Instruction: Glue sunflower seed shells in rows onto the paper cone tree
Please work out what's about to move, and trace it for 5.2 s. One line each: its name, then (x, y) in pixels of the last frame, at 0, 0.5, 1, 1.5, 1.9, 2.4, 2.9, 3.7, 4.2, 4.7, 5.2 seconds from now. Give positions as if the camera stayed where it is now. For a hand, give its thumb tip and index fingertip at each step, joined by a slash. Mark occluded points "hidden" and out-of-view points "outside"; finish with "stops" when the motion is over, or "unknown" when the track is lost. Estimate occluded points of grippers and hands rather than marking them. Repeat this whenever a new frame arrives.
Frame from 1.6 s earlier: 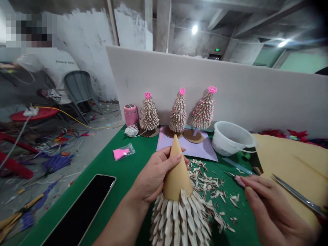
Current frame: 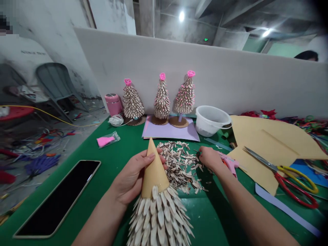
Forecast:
paper cone tree covered with seed shells: (156, 197) (152, 199) (152, 201) (151, 198) (155, 191) (157, 170) (154, 174) (158, 174) (156, 176) stops
sunflower seed shell: (155, 192) (146, 195) (145, 199) (141, 199) (149, 185) (151, 162) (153, 166) (162, 169) (162, 172) stops
sunflower seed shell: hidden hidden hidden hidden hidden hidden (188, 157) (171, 161) (170, 168) (168, 168) (168, 170)
left hand: (158, 155)/(160, 151) (149, 160)/(153, 154) (148, 164)/(152, 157) (144, 160)/(150, 155) (150, 151)/(155, 146) (151, 132)/(156, 128) (154, 136)/(157, 130) (163, 135)/(166, 133) (165, 137)/(167, 136) stops
right hand: (198, 155)/(199, 151) (193, 164)/(194, 160) (193, 160)/(192, 157) (188, 167)/(190, 167) (187, 166)/(189, 169) (191, 166)/(188, 166) (192, 158)/(192, 157) (180, 168)/(171, 165) (177, 175)/(171, 173) (176, 176)/(169, 175) (174, 176)/(169, 177)

